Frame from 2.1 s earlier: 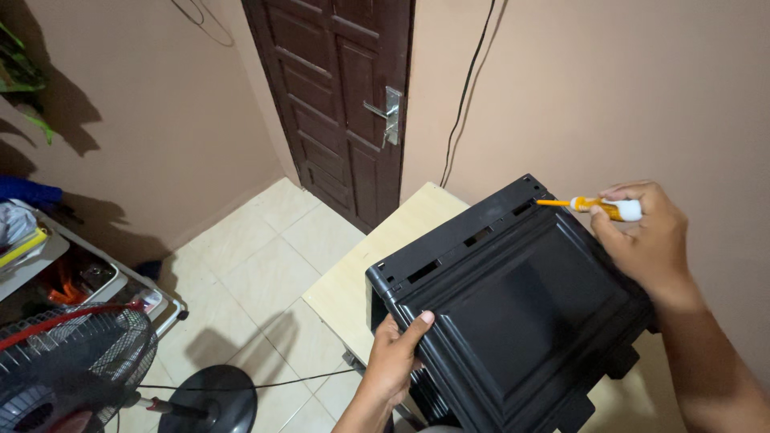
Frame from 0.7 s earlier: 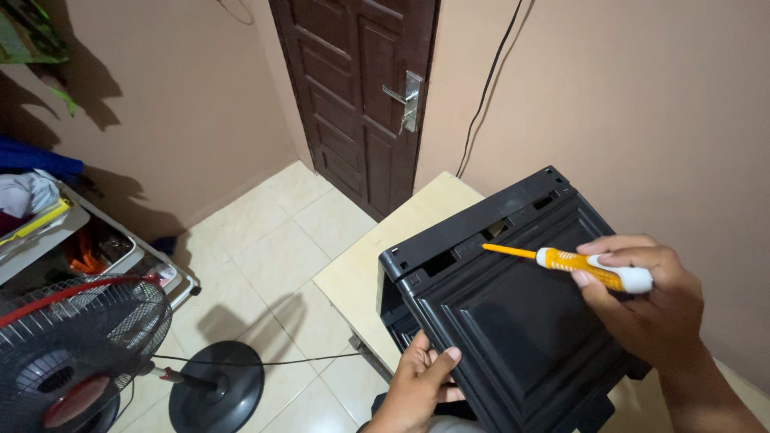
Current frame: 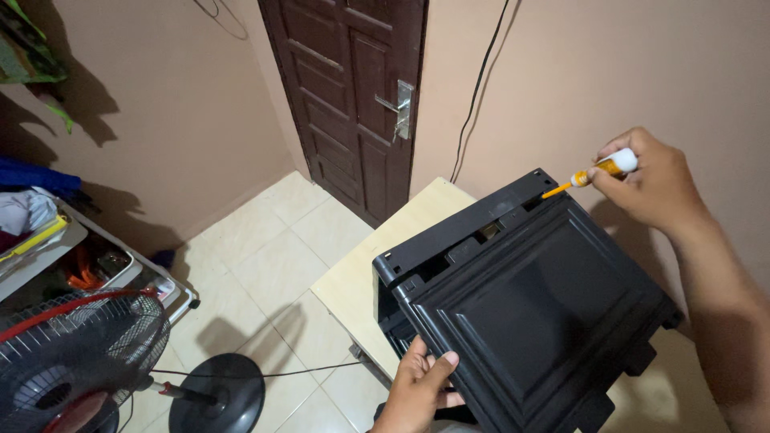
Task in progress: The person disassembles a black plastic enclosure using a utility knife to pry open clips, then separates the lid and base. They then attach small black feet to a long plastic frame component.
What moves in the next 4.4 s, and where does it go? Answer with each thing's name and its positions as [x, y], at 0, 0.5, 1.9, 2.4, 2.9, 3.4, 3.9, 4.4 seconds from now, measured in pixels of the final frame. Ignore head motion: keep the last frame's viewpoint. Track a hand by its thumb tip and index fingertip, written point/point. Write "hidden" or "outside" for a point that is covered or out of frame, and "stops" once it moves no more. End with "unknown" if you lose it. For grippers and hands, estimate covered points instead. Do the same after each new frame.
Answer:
yellow and white screwdriver: [586, 177] [629, 238] outside outside outside outside outside outside
black plastic tabbed panel: [541, 319] [530, 323] outside outside outside outside stops
left hand: [452, 354]/[446, 327] [453, 359]/[447, 326] outside outside outside outside outside [541, 415]/[544, 404]
right hand: [595, 175]/[608, 159] [648, 252]/[675, 258] outside outside outside outside outside outside

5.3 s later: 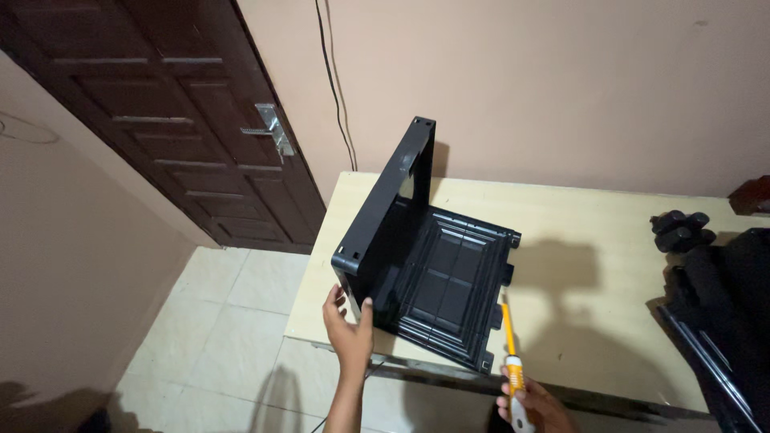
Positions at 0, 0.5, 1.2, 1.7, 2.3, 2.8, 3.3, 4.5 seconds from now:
yellow and white screwdriver: [513, 361] [545, 389] [618, 332] [650, 309] [638, 313] [610, 302] [599, 280] [476, 321]
black plastic tray with attached panel: [415, 259] [416, 258] [479, 259] [519, 282] [488, 240] [494, 226] [498, 217] [460, 207]
left hand: [368, 300]/[336, 285] [372, 285]/[368, 287] [370, 277]/[385, 280] [385, 293]/[400, 299] [344, 247]/[374, 257] [358, 218]/[374, 231] [366, 203]/[386, 219] [401, 275]/[376, 251]
right hand: [518, 391]/[510, 375] [525, 394]/[525, 399] [602, 335]/[597, 313] [620, 319]/[628, 322] [610, 326]/[610, 329] [576, 307]/[574, 312] [561, 283]/[567, 287] [450, 315]/[441, 318]

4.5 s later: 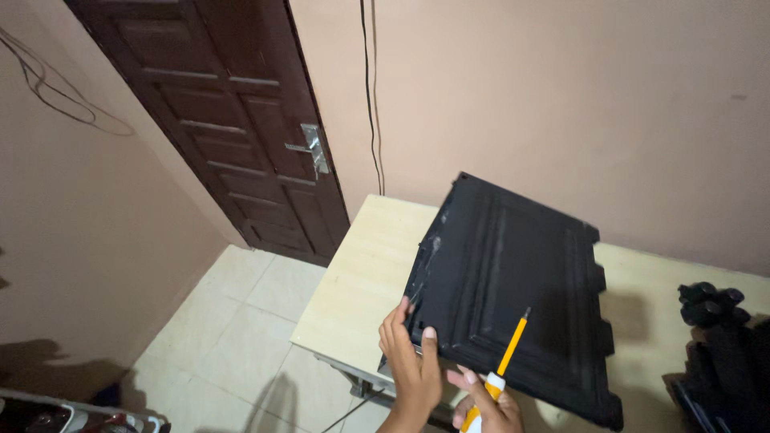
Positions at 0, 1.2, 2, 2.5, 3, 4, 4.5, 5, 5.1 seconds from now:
yellow and white screwdriver: [496, 381] [501, 410] [468, 307] [429, 288] [414, 288] [429, 258] [431, 255] [468, 206] [475, 207]
black plastic tray with attached panel: [511, 289] [499, 282] [490, 271] [499, 296] [497, 295] [488, 283] [488, 284] [487, 276] [489, 278]
left hand: [428, 329]/[405, 300] [433, 319]/[446, 329] [410, 320]/[425, 317] [406, 315]/[421, 319] [405, 316]/[422, 319] [415, 314]/[425, 312] [415, 313]/[424, 310] [404, 313]/[416, 303] [403, 312]/[415, 303]
right hand: [470, 372]/[458, 371] outside/[483, 409] [485, 316]/[466, 298] [453, 289]/[430, 277] [432, 279]/[417, 281] [443, 257]/[429, 249] [433, 255]/[436, 249] [478, 213]/[473, 198] [487, 211]/[482, 196]

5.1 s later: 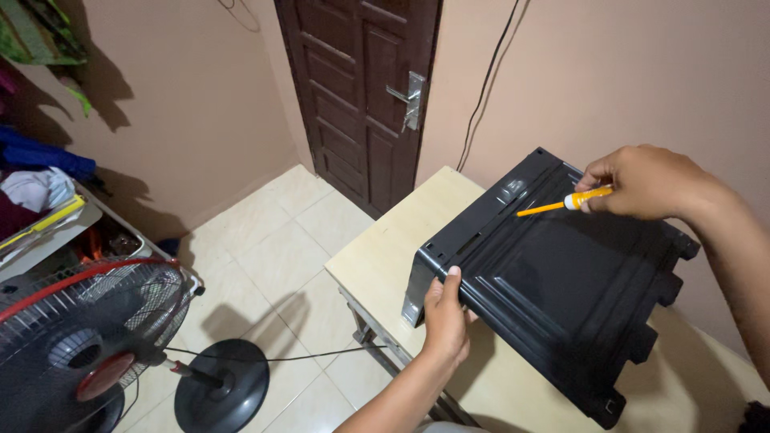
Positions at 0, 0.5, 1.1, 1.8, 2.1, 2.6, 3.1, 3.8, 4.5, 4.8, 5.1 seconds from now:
yellow and white screwdriver: [571, 202] [567, 187] [602, 170] [627, 186] [627, 230] [657, 321] [656, 341] [739, 335] [729, 306] [735, 291] [755, 304]
black plastic tray with attached panel: [553, 274] [554, 272] [554, 272] [536, 282] [523, 277] [499, 277] [495, 274] [497, 270] [503, 272] [502, 266] [504, 265]
left hand: [453, 269]/[467, 266] [452, 269]/[466, 266] [454, 266]/[468, 266] [411, 236]/[426, 237] [415, 199]/[432, 212] [380, 263]/[415, 251] [463, 314]/[440, 283] [463, 311]/[444, 283] [474, 312]/[452, 280] [484, 305]/[455, 272] [474, 300]/[456, 279]
right hand: [584, 210]/[584, 195] [579, 196]/[579, 180] [619, 174]/[628, 175] [637, 201]/[633, 203] [628, 249]/[624, 244] [620, 331]/[636, 333] [644, 367]/[651, 358] outside/[759, 341] outside/[759, 319] [764, 296]/[757, 292] outside

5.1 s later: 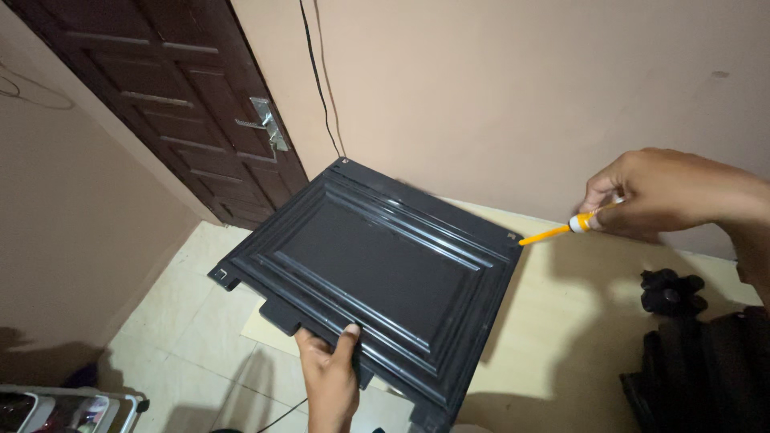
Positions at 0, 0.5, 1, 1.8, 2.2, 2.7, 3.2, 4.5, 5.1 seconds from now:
yellow and white screwdriver: [576, 224] [566, 221] [550, 216] [581, 235] [576, 238] [547, 229] [535, 225] [416, 186] [398, 174]
black plastic tray with attached panel: [371, 277] [374, 276] [376, 274] [377, 272] [374, 273] [380, 273] [381, 275] [388, 278] [388, 279]
right hand: [587, 224]/[593, 223] [581, 224]/[584, 222] [558, 211]/[557, 205] [600, 227]/[602, 237] [586, 232]/[592, 242] [551, 235]/[570, 237] [544, 225]/[559, 227] [421, 184]/[428, 189] [410, 183]/[406, 177]

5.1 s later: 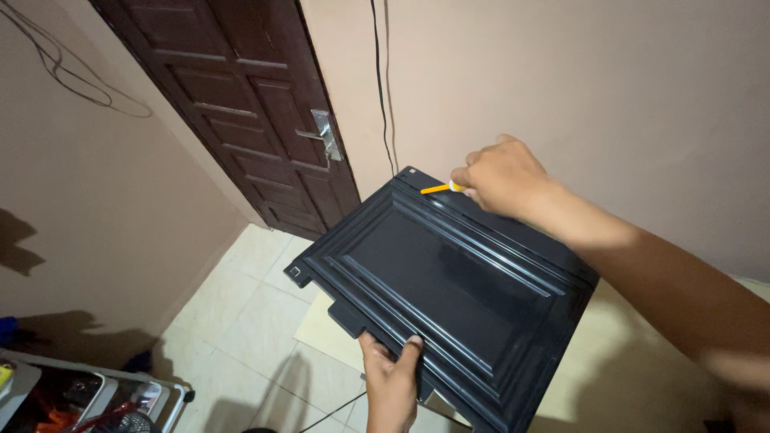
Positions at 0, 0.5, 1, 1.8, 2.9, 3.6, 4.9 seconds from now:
yellow and white screwdriver: [455, 185] [447, 179] [487, 174] [558, 303] [481, 380] outside [466, 416]
black plastic tray with attached panel: [440, 289] [437, 290] [439, 287] [480, 259] [448, 302] [466, 291] [443, 304]
left hand: [415, 339]/[390, 313] [415, 345]/[386, 317] [416, 339]/[387, 311] [450, 206]/[445, 192] [479, 270]/[486, 251] [456, 340]/[443, 272] [425, 363]/[421, 359]
right hand: [466, 194]/[463, 188] [457, 177]/[465, 175] [499, 196]/[503, 185] [548, 329]/[553, 324] [466, 396]/[472, 379] outside outside/[476, 415]

